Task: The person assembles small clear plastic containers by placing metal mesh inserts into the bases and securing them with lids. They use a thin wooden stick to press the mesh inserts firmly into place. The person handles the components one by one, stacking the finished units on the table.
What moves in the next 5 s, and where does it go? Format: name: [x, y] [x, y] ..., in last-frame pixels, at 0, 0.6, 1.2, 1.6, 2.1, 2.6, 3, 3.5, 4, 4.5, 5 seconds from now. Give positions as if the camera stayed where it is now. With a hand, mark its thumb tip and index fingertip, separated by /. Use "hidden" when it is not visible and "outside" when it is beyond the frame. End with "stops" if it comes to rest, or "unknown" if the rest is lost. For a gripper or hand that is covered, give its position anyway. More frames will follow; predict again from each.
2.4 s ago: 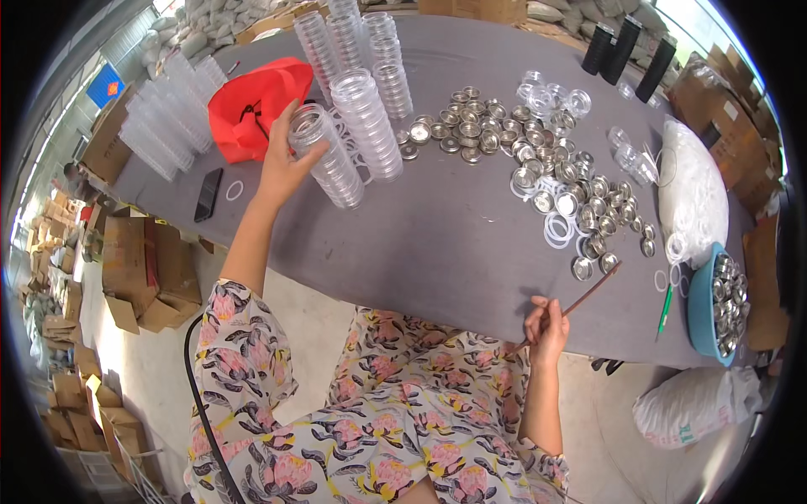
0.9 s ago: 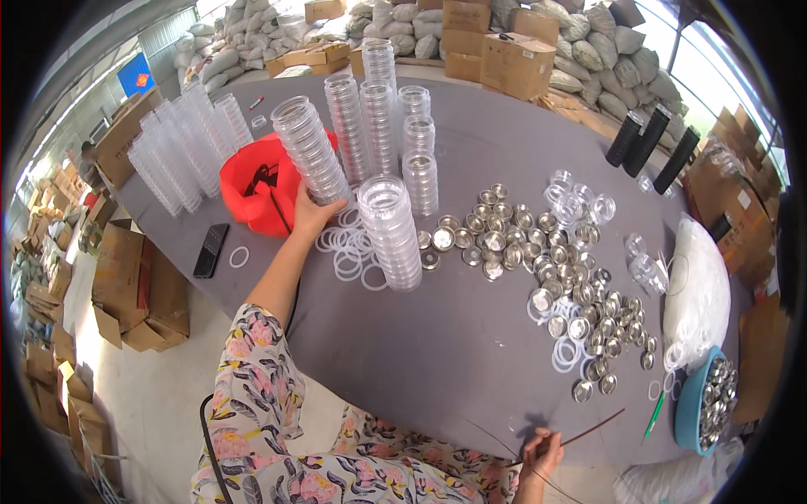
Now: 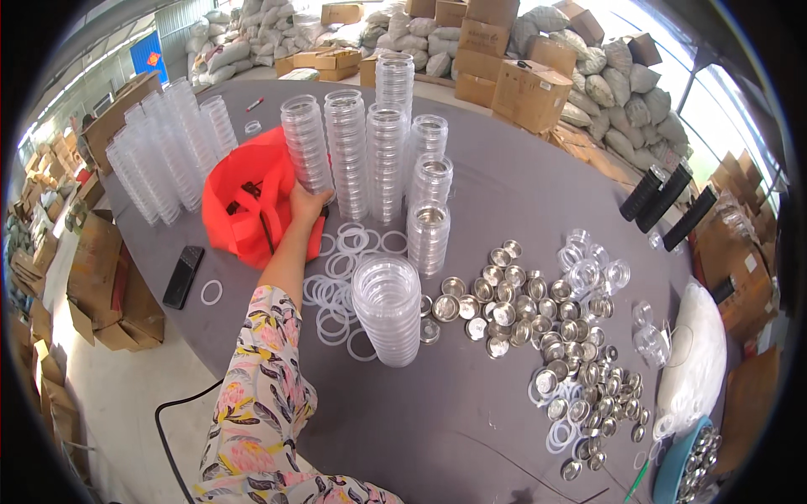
stack of clear containers with mesh inserts: [308, 147] [327, 140] [321, 143] [330, 147] [328, 151] [324, 163] stops
stack of empty clear containers: [388, 309] [388, 309] [388, 309] [388, 309] [388, 309] [388, 309] [388, 294] [499, 447] [534, 486] stops
thin wooden stick: [593, 496] hidden hidden hidden hidden [553, 460] [546, 474] stops
metal mesh insert: [427, 331] [427, 331] [427, 331] [427, 331] [427, 331] [427, 331] [427, 331] [427, 331] [423, 323] [441, 368] [529, 475]
left hand: [332, 190]/[310, 171] [345, 178]/[323, 159] [341, 179]/[317, 157] [348, 192]/[324, 170] [331, 195]/[314, 170] [340, 239]/[330, 215] [411, 336]/[380, 291] [487, 455]/[479, 402] [427, 328]/[419, 310] [426, 382]/[425, 364] [478, 494]/[510, 480]
right hand: outside outside [537, 503]/[519, 503] [542, 498]/[526, 501] [544, 492]/[530, 497] [550, 482]/[551, 477] [530, 493]/[548, 478] [455, 481]/[549, 438] [470, 472]/[537, 461] [466, 468]/[545, 453] [456, 471]/[545, 434]

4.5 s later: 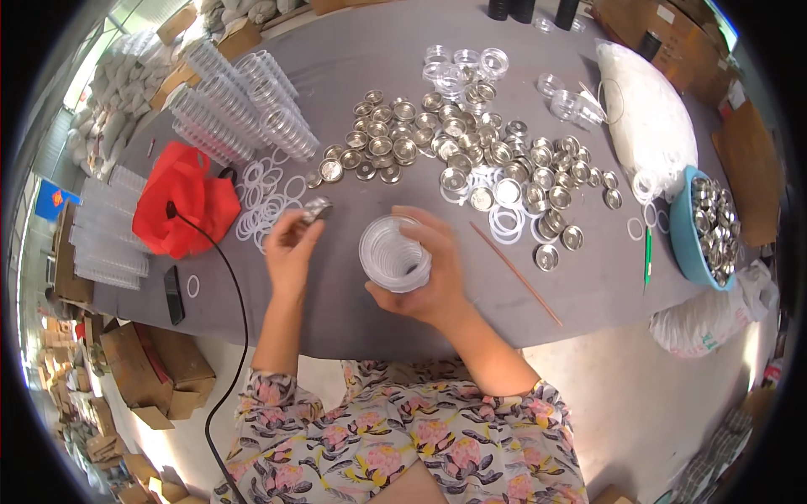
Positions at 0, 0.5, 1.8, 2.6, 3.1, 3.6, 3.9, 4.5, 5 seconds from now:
metal mesh insert: [317, 209] [398, 252] [334, 246] stops
small clear plastic container: hidden [391, 253] [335, 248] stops
metal mesh insert: [313, 179] [313, 179] [317, 176] [408, 259] [347, 228] [328, 245] [304, 245] [327, 295] [327, 295]
small clear plastic container: hidden hidden hidden [406, 260] [352, 224] [325, 245] [307, 243] [340, 290] [340, 290]
left hand: [320, 228]/[312, 215] [380, 297]/[393, 268] [322, 184]/[312, 167] [379, 285]/[399, 265] [320, 221]/[328, 206] [333, 259]/[333, 250] [295, 243]/[300, 242] [331, 269]/[326, 256] [339, 256]/[342, 245]
right hand: [371, 279]/[404, 224] [365, 286]/[405, 209] [374, 288]/[403, 213] [372, 286]/[401, 208] [380, 290]/[408, 218] stops

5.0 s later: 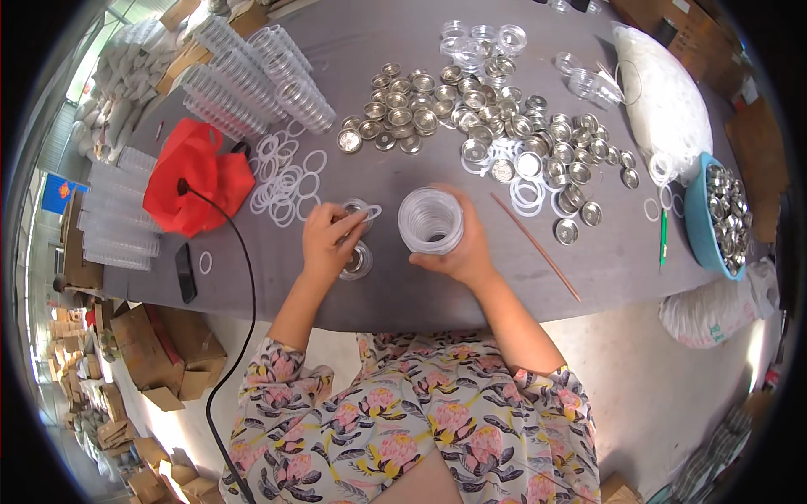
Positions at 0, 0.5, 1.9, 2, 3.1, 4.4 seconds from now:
white gasket ring: [367, 213] [351, 258] hidden hidden hidden hidden
metal mesh insert: [349, 141] [349, 141] [364, 164] [365, 164] [372, 172] [372, 172]
left hand: [358, 226]/[361, 215] [338, 253]/[335, 242] [361, 177]/[356, 160] [362, 177]/[359, 160] [343, 175]/[338, 176] [386, 190]/[383, 162]

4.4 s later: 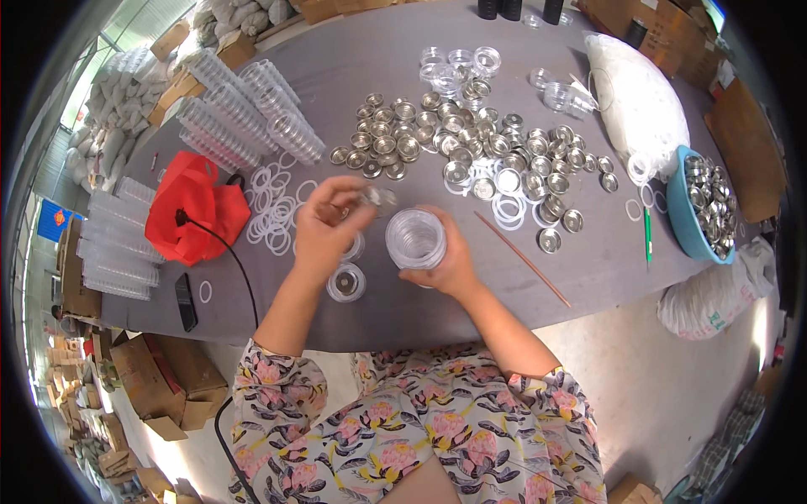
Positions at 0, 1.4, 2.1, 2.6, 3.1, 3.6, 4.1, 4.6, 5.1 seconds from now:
metal mesh insert: [361, 198] [361, 198] [361, 198] [361, 198] [361, 198] [362, 199] [415, 219] [420, 241] [331, 219]
metal mesh insert: [376, 198] [412, 236] [322, 259] [313, 244] [336, 239] [337, 238] [338, 237] [340, 235] hidden
small clear plastic container: hidden [421, 238] [327, 260] [315, 242] [339, 237] stops
small clear plastic container: hidden hidden hidden hidden hidden hidden hidden [421, 242] [332, 219]
left hand: [374, 214]/[370, 188] [400, 275]/[417, 250] [326, 282]/[326, 270] [323, 262]/[320, 252] [342, 241]/[337, 239] [365, 214]/[356, 213] [395, 248]/[405, 234] [411, 274]/[420, 259] [328, 226]/[327, 219]

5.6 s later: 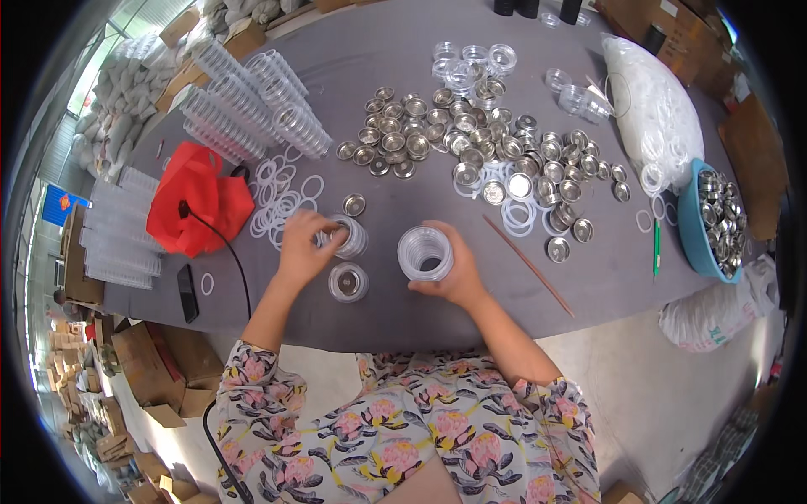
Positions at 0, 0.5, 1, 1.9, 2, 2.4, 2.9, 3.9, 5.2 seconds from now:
metal mesh insert: [354, 204] [354, 204] [354, 204] [354, 204] [354, 204] [354, 204] [354, 205] [425, 255] [329, 228]
metal mesh insert: hidden [358, 164] [429, 253] [430, 253] [421, 245] [331, 231] [332, 231] [335, 231] hidden
small clear plastic container: hidden hidden [425, 252] [427, 253] [421, 249] [332, 232] stops
small clear plastic container: hidden hidden hidden hidden hidden hidden hidden [427, 257] [333, 228]
left hand: [341, 238]/[336, 226] [356, 173]/[360, 165] [408, 281]/[424, 261] [417, 284]/[427, 263] [407, 271]/[411, 255] [333, 249]/[332, 236] [353, 208]/[343, 198] [410, 286]/[423, 269] [332, 212]/[330, 205]

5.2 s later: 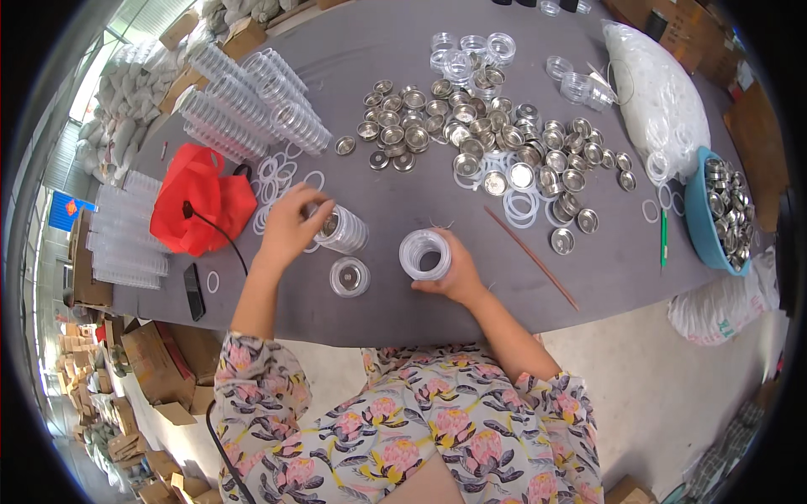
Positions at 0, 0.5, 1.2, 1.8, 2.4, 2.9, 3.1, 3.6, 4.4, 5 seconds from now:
metal mesh insert: [345, 145] [342, 158] [423, 252] [368, 237] [340, 228] [319, 222] [319, 222] [319, 222] [319, 222] hidden
small clear plastic container: hidden hidden [422, 252] [371, 225] [343, 224] [320, 223] [320, 223] [320, 223] [320, 223] hidden
metal mesh insert: hidden hidden hidden hidden hidden [390, 144] [428, 188] [421, 253] [419, 248] [316, 215]
small clear plastic container: hidden hidden hidden hidden hidden hidden hidden [419, 251] [419, 249] [317, 214]
left hand: [329, 209]/[327, 202] [339, 172]/[344, 163] [412, 287]/[425, 267] [355, 238]/[358, 228] [369, 224]/[363, 206] [404, 159]/[402, 156] [417, 208]/[422, 196] [409, 277]/[418, 262] [413, 268]/[415, 258] [308, 235]/[311, 226]

